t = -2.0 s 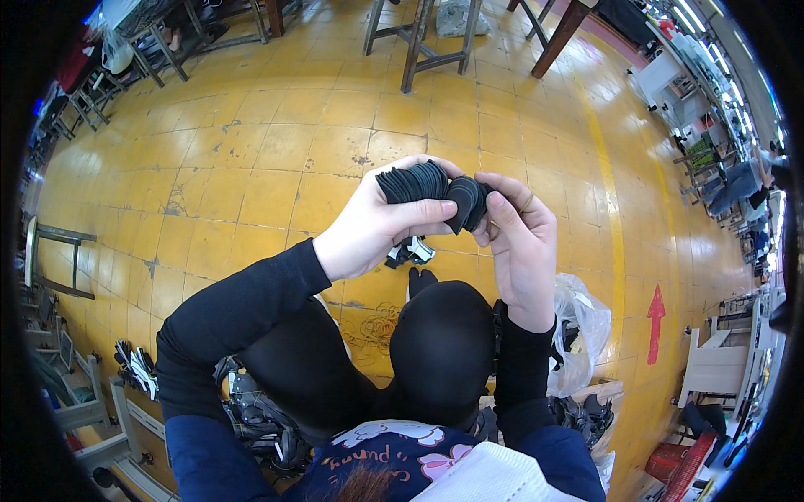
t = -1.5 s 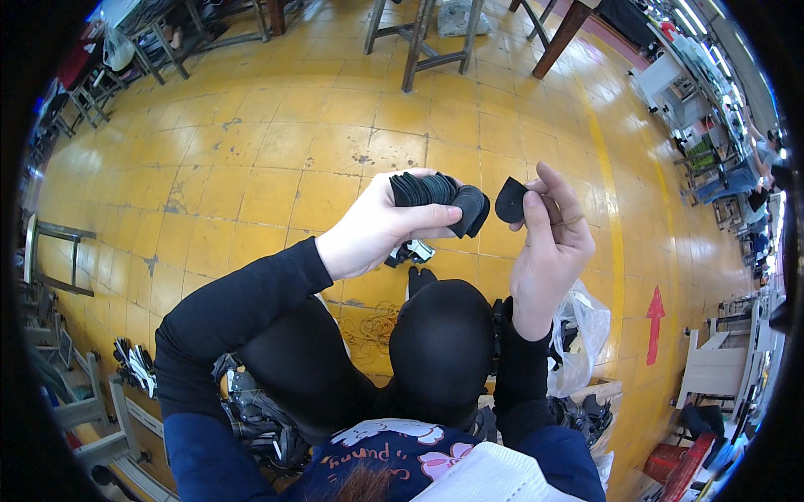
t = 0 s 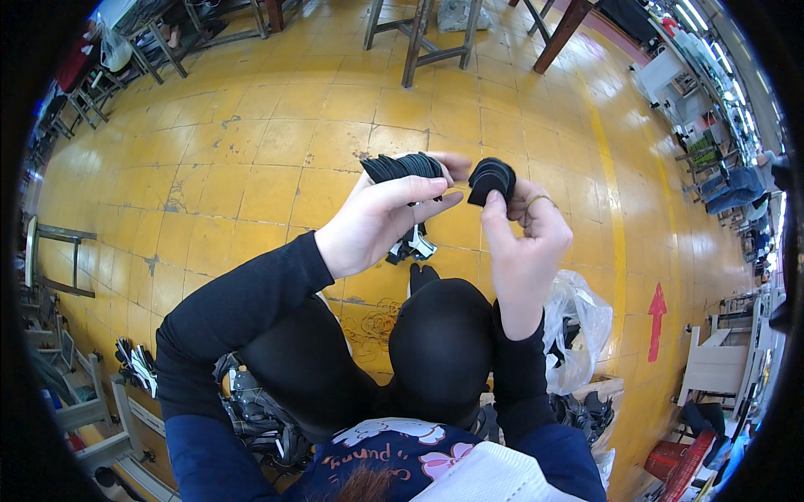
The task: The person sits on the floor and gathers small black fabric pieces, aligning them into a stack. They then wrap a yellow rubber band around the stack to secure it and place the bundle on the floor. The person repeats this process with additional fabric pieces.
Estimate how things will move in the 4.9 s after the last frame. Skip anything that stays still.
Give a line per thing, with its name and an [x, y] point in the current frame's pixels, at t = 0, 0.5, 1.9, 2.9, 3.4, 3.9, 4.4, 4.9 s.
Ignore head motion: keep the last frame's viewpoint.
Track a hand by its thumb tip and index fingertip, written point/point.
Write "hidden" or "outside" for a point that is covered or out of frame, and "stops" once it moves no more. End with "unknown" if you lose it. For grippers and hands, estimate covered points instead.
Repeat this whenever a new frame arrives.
stack of black fabric pieces: [407, 169] [432, 190] [425, 174] [432, 189] [440, 187] [435, 207] [440, 211] [442, 221]
left hand: [439, 183]/[455, 166] [452, 210]/[460, 197] [441, 193]/[448, 173] [471, 211]/[454, 186] [461, 200]/[456, 171] [450, 215]/[462, 209] [445, 217]/[465, 209] [457, 246]/[474, 229]
right hand: [487, 195]/[496, 182] [477, 208]/[487, 203] [471, 207]/[488, 200] [468, 191]/[476, 182] [460, 198]/[478, 172] [433, 248]/[451, 171] [434, 242]/[425, 172] [430, 255]/[412, 193]

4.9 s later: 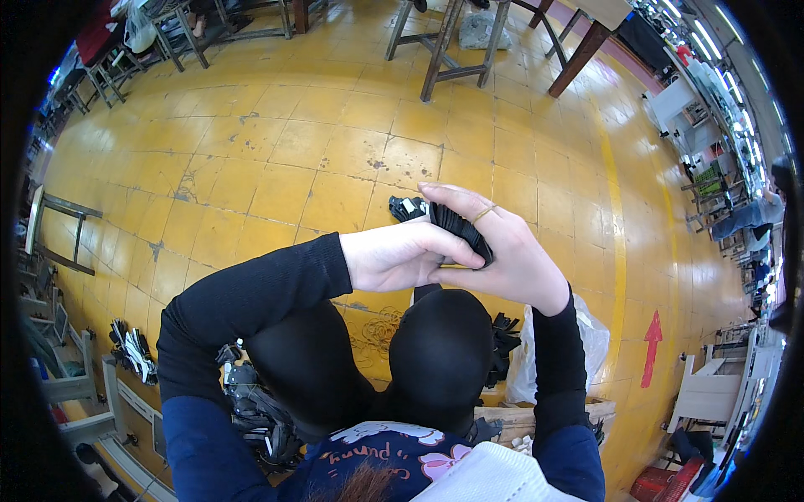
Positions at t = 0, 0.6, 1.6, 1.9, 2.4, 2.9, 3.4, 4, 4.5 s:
stack of black fabric pieces: [460, 232] [468, 239] [453, 202] [448, 201] [450, 204] [455, 205] [455, 211] [468, 237] [463, 234]
left hand: [472, 257]/[488, 243] [489, 240]/[489, 219] [456, 186]/[473, 187] [460, 186]/[474, 184] [454, 182]/[477, 189] [456, 185]/[480, 191] [460, 189]/[482, 197] [473, 214]/[491, 220] [472, 216]/[489, 217]
right hand: [445, 264]/[435, 203] [449, 257]/[438, 216] [477, 212]/[490, 189] [505, 210]/[515, 190] [504, 214]/[511, 198] [486, 221]/[497, 198] [474, 223]/[493, 187] [458, 257]/[471, 176] [451, 253]/[459, 163]

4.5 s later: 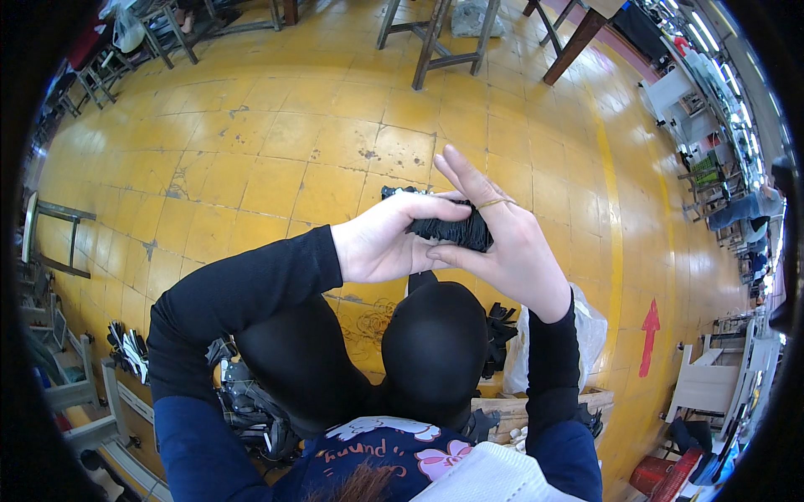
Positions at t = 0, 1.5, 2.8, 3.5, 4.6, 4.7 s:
stack of black fabric pieces: [454, 226] [456, 221] [449, 221] [441, 208] [431, 211] [431, 213]
left hand: [462, 206]/[481, 208] [448, 196]/[478, 200] [459, 194]/[478, 183] [450, 182]/[470, 177] [440, 177]/[456, 179] [441, 179]/[457, 179]
right hand: [442, 246]/[448, 152] [457, 242]/[471, 158] [463, 238]/[476, 171] [480, 203]/[486, 185] [466, 222]/[471, 202] [469, 222]/[473, 202]

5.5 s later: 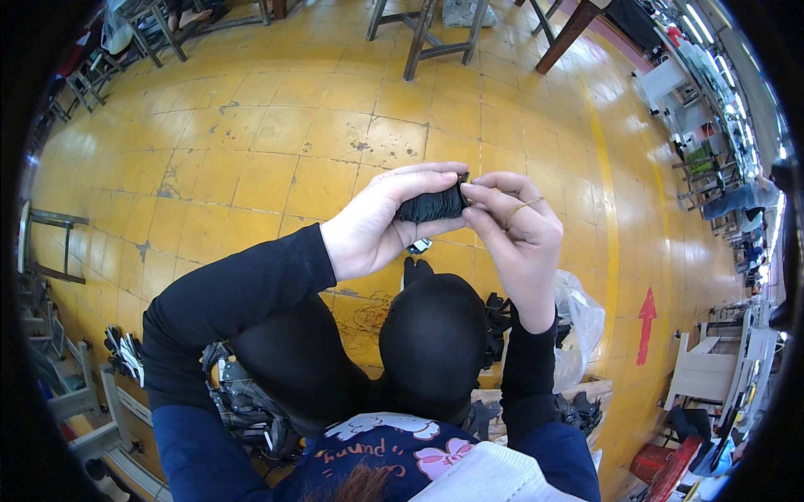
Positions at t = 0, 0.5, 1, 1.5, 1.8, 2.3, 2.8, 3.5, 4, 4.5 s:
right hand: [469, 212]/[470, 180] [476, 214]/[479, 190] [479, 205]/[479, 190] [474, 212]/[477, 198] [474, 214]/[478, 198] [484, 211]/[489, 190] [476, 214]/[480, 196] [472, 210]/[473, 195] [469, 210]/[470, 196] [467, 217]/[467, 198]

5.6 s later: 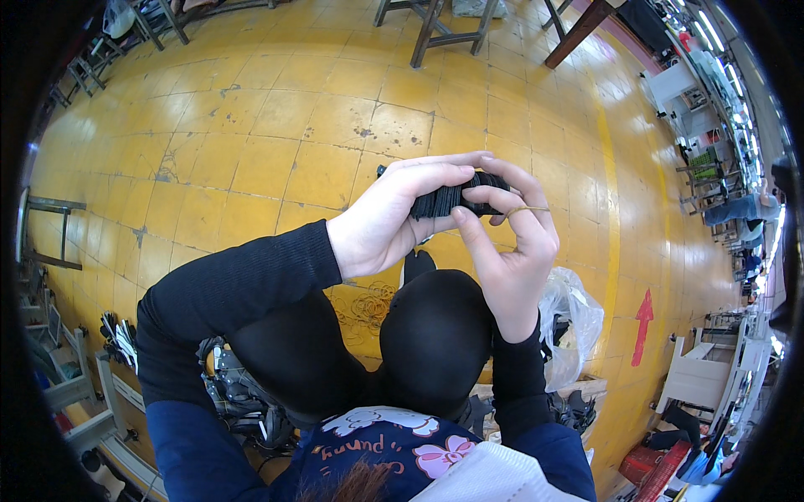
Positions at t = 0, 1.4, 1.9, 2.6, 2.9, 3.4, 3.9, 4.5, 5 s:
left hand: [459, 166]/[482, 162] [455, 160]/[480, 159] [452, 156]/[477, 161] [448, 149]/[477, 164] [455, 149]/[479, 166] [455, 158]/[483, 171] [461, 160]/[486, 170] [464, 155]/[487, 170] [445, 129]/[488, 174]
right hand: [473, 210]/[473, 195] [465, 216]/[468, 195] [466, 214]/[459, 199] [452, 215]/[460, 202] [452, 213]/[460, 201] [454, 213]/[459, 201] [448, 216]/[460, 202] stops

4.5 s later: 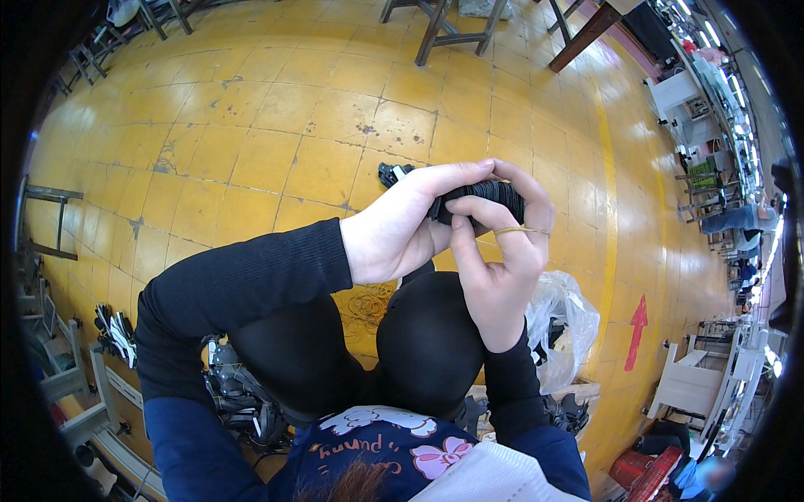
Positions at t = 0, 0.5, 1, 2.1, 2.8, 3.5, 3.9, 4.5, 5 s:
stack of black fabric pieces: [477, 200] [474, 198] [473, 198] [444, 344] [453, 370] [441, 363] [421, 365] [280, 156] [314, 217]
left hand: [476, 159]/[497, 174] [457, 131]/[498, 179] [446, 131]/[493, 175] [435, 367]/[489, 346] [461, 405]/[510, 403] [413, 399]/[474, 348] [401, 388]/[431, 353] [282, 199]/[265, 140] [318, 230]/[308, 204]
right hand: [458, 220]/[466, 206] [456, 221]/[467, 205] [456, 221]/[466, 202] [445, 355]/[458, 320] [432, 384]/[463, 339] [428, 379]/[460, 339] [428, 420]/[465, 408] [564, 319]/[568, 255] [336, 229]/[330, 199]

